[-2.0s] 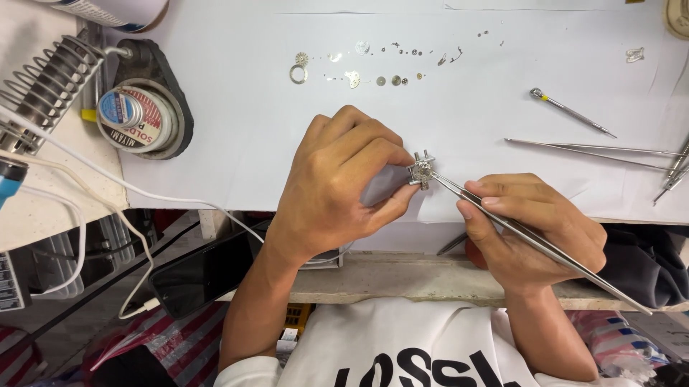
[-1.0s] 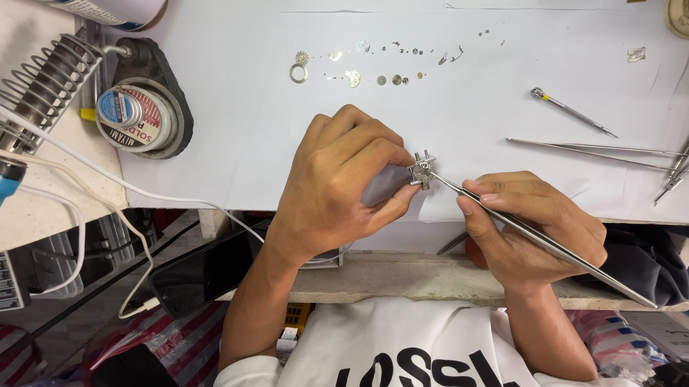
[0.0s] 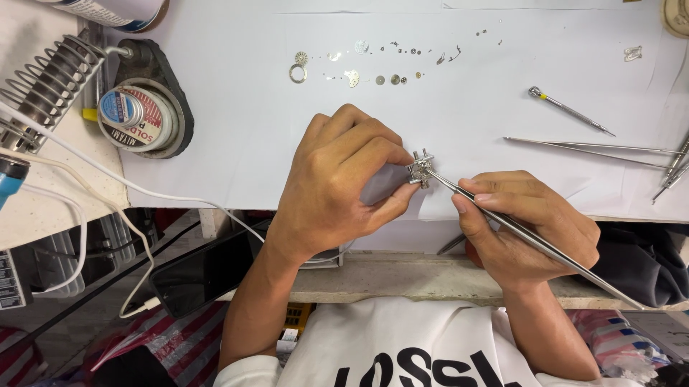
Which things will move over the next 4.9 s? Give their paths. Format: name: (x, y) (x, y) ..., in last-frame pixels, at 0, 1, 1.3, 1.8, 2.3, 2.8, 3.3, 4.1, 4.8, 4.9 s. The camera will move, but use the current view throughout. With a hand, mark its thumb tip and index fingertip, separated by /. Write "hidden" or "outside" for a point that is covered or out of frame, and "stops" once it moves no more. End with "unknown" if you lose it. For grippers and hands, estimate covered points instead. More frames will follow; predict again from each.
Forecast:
flat steel tweezers: (535, 239) (518, 262) (484, 256) (477, 254) (477, 254) (474, 255) (474, 254) (561, 215) stops
right hand: (461, 190)/(483, 197) (471, 200)/(486, 220) (454, 207)/(450, 218) (450, 204)/(445, 216) (451, 203)/(446, 218) (450, 212)/(445, 220) (452, 215)/(445, 223) (484, 186)/(514, 176) (480, 184)/(508, 177) (477, 185)/(507, 179)

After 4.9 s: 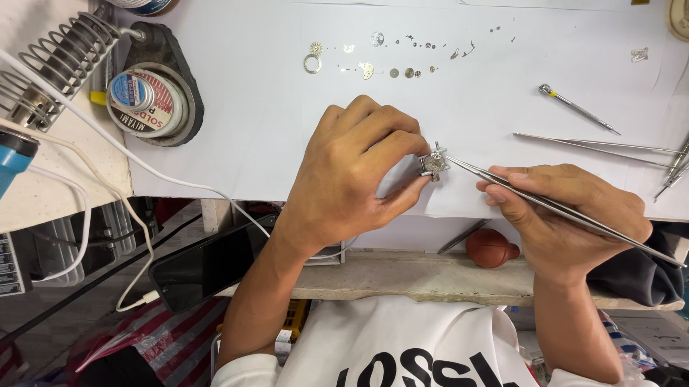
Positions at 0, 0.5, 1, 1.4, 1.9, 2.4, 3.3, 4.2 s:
flat steel tweezers: (565, 212) (561, 211) (560, 252) (528, 249) (503, 313) (365, 357) (426, 192) outside
wide-open steel tweezers: (601, 146) (601, 146) (601, 146) (601, 146) (601, 146) (601, 146) (601, 146) (648, 184)
precision screwdriver with yellow band: (579, 110) (579, 110) (579, 110) (579, 110) (579, 110) (579, 110) outside hidden
left hand: (428, 167)/(419, 154) (428, 167)/(419, 154) (449, 186)/(434, 174) (471, 258)/(481, 254) (512, 306)/(544, 272) (447, 269)/(470, 261) (481, 175)/(478, 171) (594, 102)/(599, 148)
right hand: (486, 181)/(516, 175) (484, 180)/(511, 178) (506, 207)/(536, 217) (505, 272)/(502, 212) (520, 305)/(521, 295) (639, 130)/(636, 134) outside/(667, 164) outside

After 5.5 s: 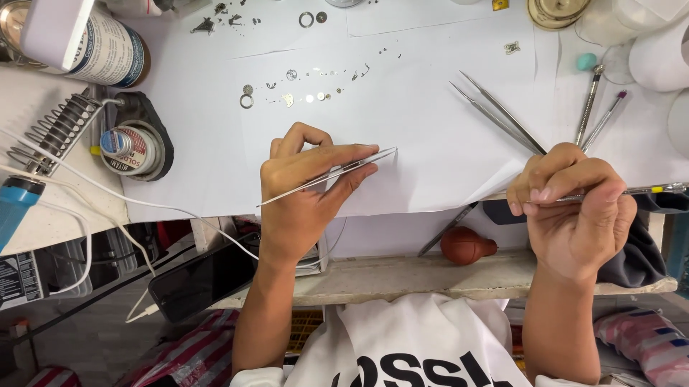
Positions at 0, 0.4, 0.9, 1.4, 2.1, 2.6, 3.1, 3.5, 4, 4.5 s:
flat steel tweezers: (327, 177) (328, 179) (341, 203) (350, 216) (355, 206) (342, 201) (338, 182) (366, 153) (380, 126) (274, 218)
precision screwdriver with yellow band: (630, 191) (625, 191) (614, 199) (614, 203) (614, 203) (615, 204) (616, 203) (615, 203) (613, 202) (552, 168)
left hand: (374, 164)/(370, 150) (374, 164)/(371, 153) (378, 177)/(373, 172) (385, 182)/(378, 175) (387, 174)/(382, 167) (381, 172)/(378, 164) (381, 162)/(383, 161) (333, 146)/(389, 161) (387, 139)/(390, 155) (313, 197)/(307, 191)
right hand: (614, 185)/(549, 198) (610, 183)/(545, 196) (604, 189)/(542, 198) (608, 193)/(544, 204) (607, 194)/(547, 206) (608, 194)/(545, 205) (608, 195)/(546, 206) (610, 196)/(546, 205) (609, 195)/(545, 203) (515, 177)/(554, 151)

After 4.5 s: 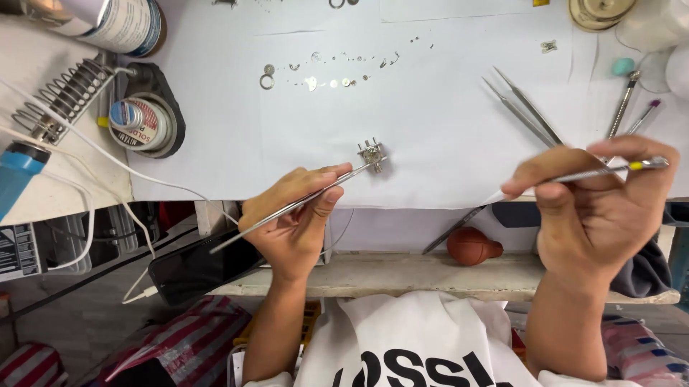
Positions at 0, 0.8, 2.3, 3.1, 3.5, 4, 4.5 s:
flat steel tweezers: (296, 205) (314, 211) (316, 206) stops
precision screwdriver with yellow band: (590, 174) (420, 119) (400, 125) (395, 128) (393, 129) (395, 131) (510, 96)
right hand: (551, 181)/(595, 157) (409, 125)/(460, 61) (391, 136)/(427, 101) (389, 138)/(419, 111) (388, 139)/(417, 112) (389, 139)/(418, 115) (498, 95)/(507, 104)

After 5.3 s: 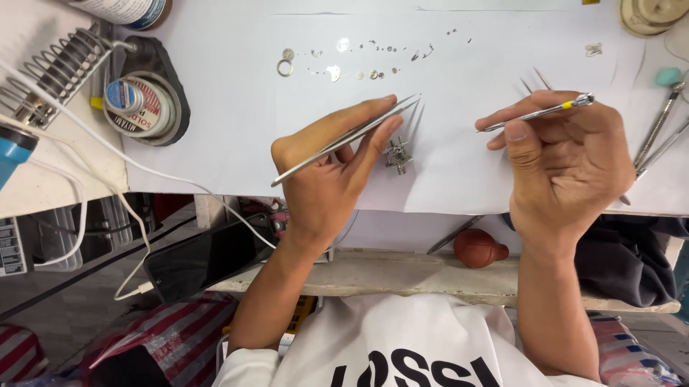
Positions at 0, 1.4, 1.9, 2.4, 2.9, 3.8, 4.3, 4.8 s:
flat steel tweezers: (344, 141) (360, 143) (361, 141) (361, 141) (353, 133) (352, 130) (348, 121) (345, 109)
left hand: (393, 121)/(386, 103) (402, 118)/(398, 108) (401, 118)/(400, 105) (402, 115)/(402, 109) (399, 114)/(397, 105) (401, 118)/(397, 105) (403, 116)/(397, 99) (392, 105)/(398, 96)
right hand: (520, 115)/(551, 115) (521, 117)/(553, 126) (521, 116)/(555, 132) (520, 117)/(552, 125) (522, 115)/(552, 127) (521, 116)/(553, 121) stops

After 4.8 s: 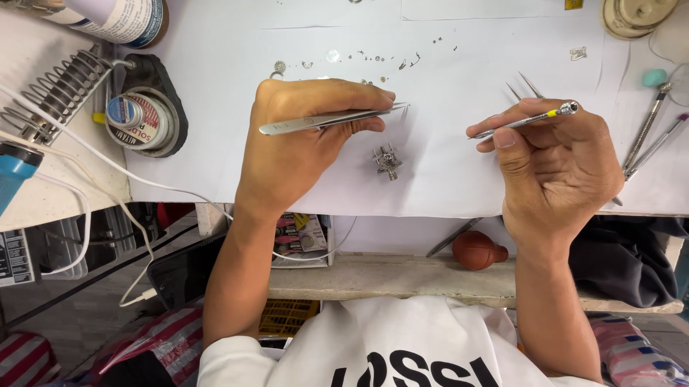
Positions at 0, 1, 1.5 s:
flat steel tweezers: (334, 119) (415, 52) (454, 45)
left hand: (379, 114)/(384, 106) (389, 85)/(413, 99) (395, 78)/(417, 100)

